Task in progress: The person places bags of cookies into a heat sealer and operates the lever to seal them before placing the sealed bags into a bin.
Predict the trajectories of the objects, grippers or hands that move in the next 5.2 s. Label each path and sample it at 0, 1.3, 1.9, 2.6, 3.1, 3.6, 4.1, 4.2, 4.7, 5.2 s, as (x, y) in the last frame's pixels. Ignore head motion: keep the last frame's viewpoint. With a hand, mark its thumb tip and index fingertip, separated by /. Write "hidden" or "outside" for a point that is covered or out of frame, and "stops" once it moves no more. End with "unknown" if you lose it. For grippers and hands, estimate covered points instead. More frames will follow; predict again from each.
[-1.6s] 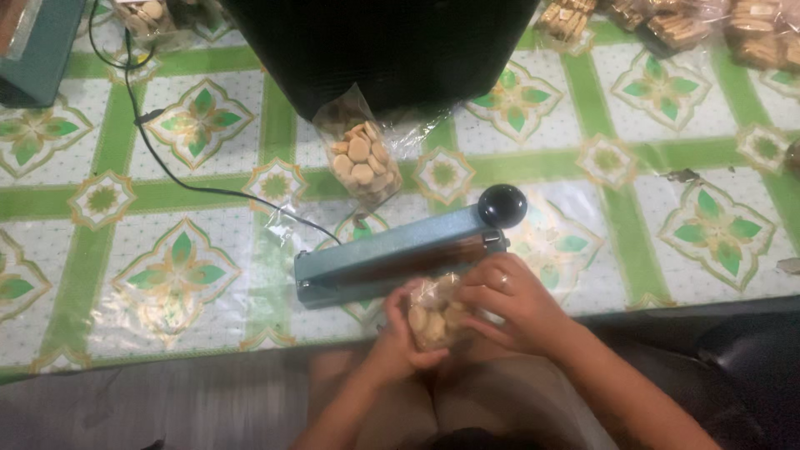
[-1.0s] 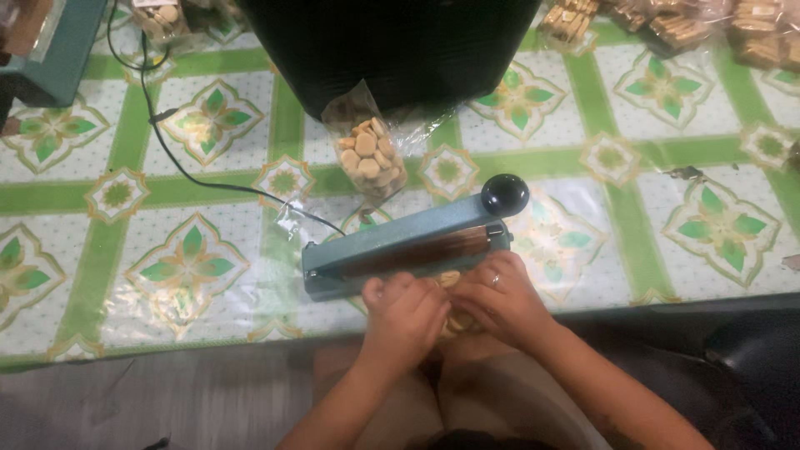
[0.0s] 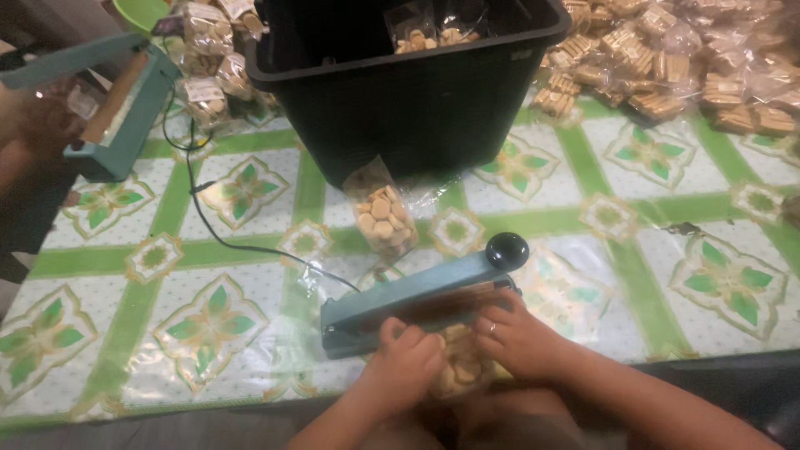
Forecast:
small clear bag of round cookies: (461, 363) (458, 352) (454, 347) (463, 359) (492, 363) (608, 202) (589, 107) stops
small clear bag of round cookies: (381, 215) (381, 215) (381, 215) (381, 215) (381, 215) (381, 215) (391, 210) (383, 204) (456, 388) (467, 350)
left hand: (433, 366)/(437, 361) (430, 361)/(419, 340) (432, 379)/(416, 339) (447, 390)/(437, 347) (469, 402)/(465, 366) (394, 315)/(393, 290) (382, 204)/(375, 203) (372, 201)/(368, 199) (437, 377)/(450, 359) (474, 413)/(408, 326)
right hand: (489, 348)/(483, 340) (501, 329)/(491, 312) (501, 351)/(491, 315) (504, 377)/(492, 322) (524, 367)/(521, 360) (646, 189)/(649, 176) (553, 177)/(569, 137) (552, 193)/(564, 151) (497, 442)/(501, 337) (449, 386)/(496, 337)

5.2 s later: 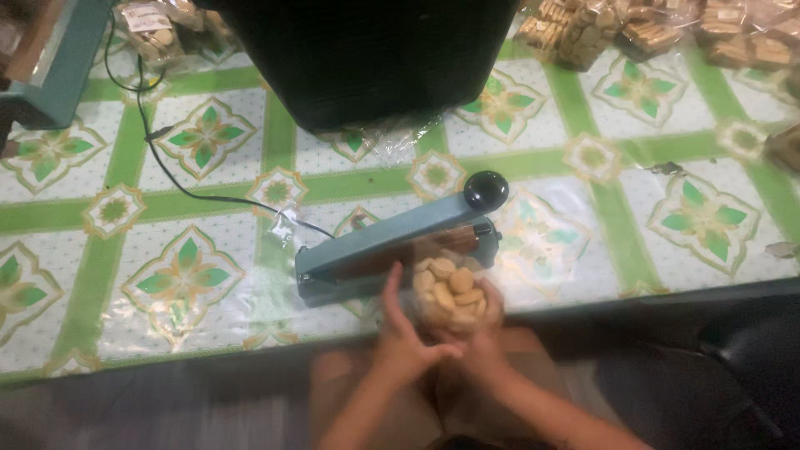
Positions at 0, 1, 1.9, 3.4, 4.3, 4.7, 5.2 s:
small clear bag of round cookies: (452, 294) (434, 301) (448, 314) (441, 310) (453, 308) stops
left hand: (459, 354)/(392, 272) (445, 346)/(387, 272) (414, 317)/(423, 273) (430, 330)/(427, 291) (434, 318)/(436, 294) (449, 325)/(440, 299) (443, 304)/(435, 288)
right hand: (434, 329)/(482, 281) (460, 340)/(465, 275) (468, 284)/(464, 272) (462, 342)/(458, 281) (467, 321)/(467, 313) (471, 308)/(468, 301) (468, 304)/(466, 295)

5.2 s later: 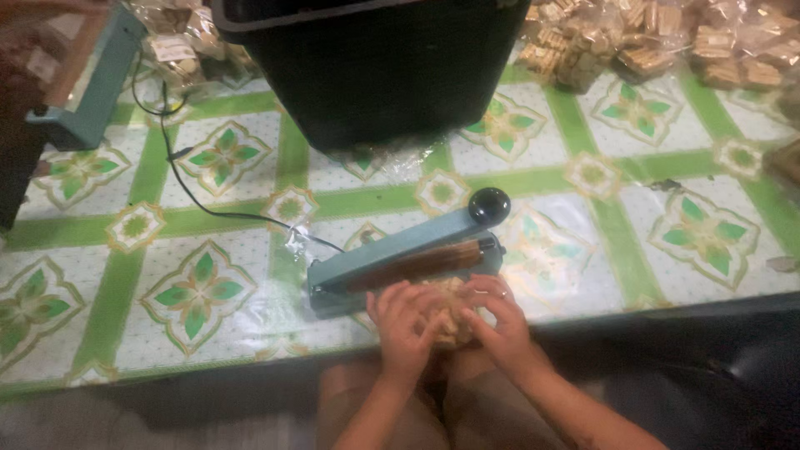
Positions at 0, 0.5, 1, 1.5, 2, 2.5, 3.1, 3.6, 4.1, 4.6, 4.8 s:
small clear bag of round cookies: (449, 314) (450, 309) (450, 308) (449, 307) (452, 297) (445, 300) (430, 299) (424, 311) (430, 307) (427, 308) (423, 312)
left hand: (441, 314)/(434, 299) (443, 305)/(419, 289) (448, 307)/(436, 293) (452, 319)/(439, 296) (441, 302)/(423, 284) (439, 297)/(427, 278) (408, 315)/(411, 293) (399, 302)/(407, 294) (417, 323)/(416, 309) (418, 311)/(411, 306) (407, 303)/(408, 299)
right hand: (465, 314)/(463, 306) (466, 303)/(464, 298) (459, 312)/(458, 294) (467, 316)/(462, 298) (465, 306)/(465, 295) (458, 279)/(454, 273) (467, 282)/(467, 252) (446, 279)/(446, 277) (451, 320)/(449, 314) (453, 308)/(445, 303) (447, 302)/(438, 291)

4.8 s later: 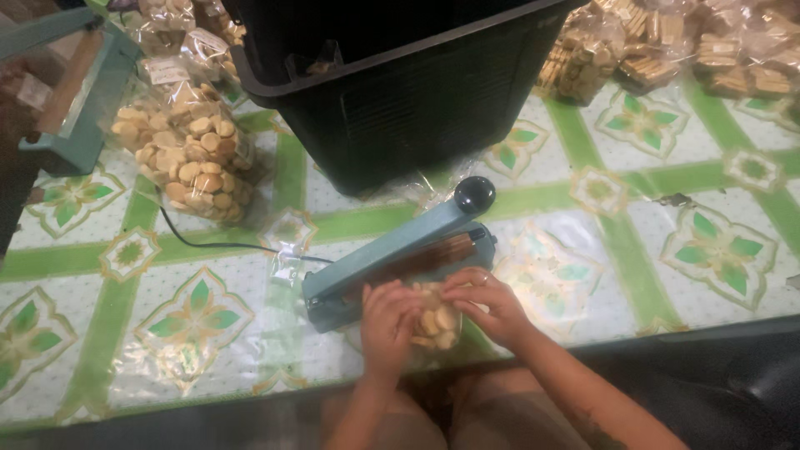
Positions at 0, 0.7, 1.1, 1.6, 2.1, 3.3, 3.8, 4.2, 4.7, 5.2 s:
left hand: (417, 310)/(418, 306) (432, 298)/(410, 287) (432, 299)/(407, 269) (438, 304)/(433, 297) (439, 298)/(434, 293) (430, 291)/(428, 289) (440, 299)/(430, 286) (436, 293)/(425, 292) (439, 294)/(431, 283) (435, 299)/(427, 292)
right hand: (458, 308)/(448, 298) (448, 303)/(445, 297) (451, 303)/(460, 278) (457, 300)/(470, 286) (459, 298)/(455, 293) (453, 292)/(453, 291) (460, 300)/(457, 303) (470, 290)/(467, 284) (462, 285)/(466, 273) (456, 296)/(456, 293)

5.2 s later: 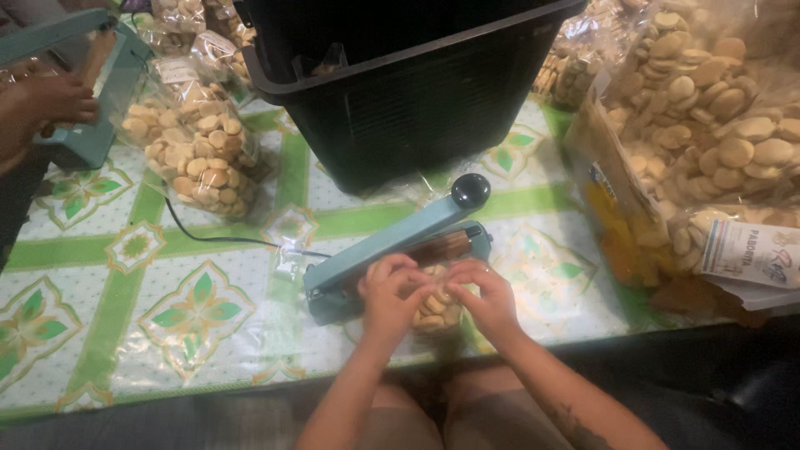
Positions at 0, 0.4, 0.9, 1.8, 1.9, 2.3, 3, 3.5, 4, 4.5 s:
small clear bag of round cookies: (435, 302) (437, 303) (437, 302) (462, 304) (464, 307) (469, 311) (477, 322) (476, 323) (460, 328) (468, 334)
left hand: (432, 292)/(424, 285) (429, 291)/(422, 285) (408, 295)/(414, 297) (416, 268)/(416, 278) (416, 275)/(415, 284) (409, 268)/(404, 249) (429, 262)/(426, 265) (442, 259)/(441, 259) (443, 258)/(442, 259) (436, 263)/(439, 262)
right hand: (451, 289)/(452, 287) (453, 290)/(456, 280) (460, 289)/(462, 286) (462, 256)/(456, 250) (459, 254)/(455, 248) (448, 258)/(449, 257) (445, 256)/(447, 256) (475, 277)/(485, 246) (470, 303)/(475, 293) (432, 207)/(450, 193)

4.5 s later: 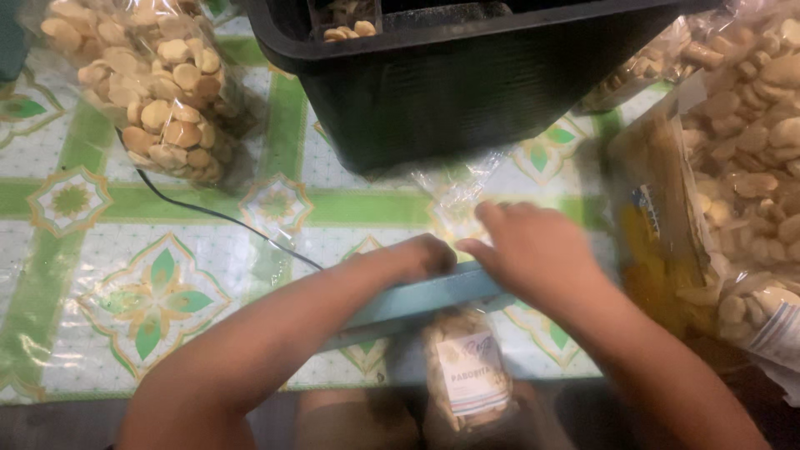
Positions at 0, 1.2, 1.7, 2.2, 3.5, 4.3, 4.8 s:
small clear bag of round cookies: (468, 369) (466, 368) (467, 372) (473, 383) (470, 385) (468, 422) (493, 440)
teal heat sealer with black lever knob: (422, 300) (417, 302) (407, 319) (405, 322) (407, 325) (417, 336) (417, 336)
left hand: (441, 277)/(443, 274) (418, 310)/(417, 303) (430, 354)/(420, 338) (446, 357)/(438, 341) (458, 364)/(437, 334) (463, 443)/(423, 356) (463, 407)/(457, 383)
right hand: (470, 248)/(493, 227) (463, 253)/(477, 244) (470, 258)/(476, 250) (477, 260)/(478, 248) (483, 242)/(487, 240) (496, 379)/(493, 375) (488, 404)/(487, 385)

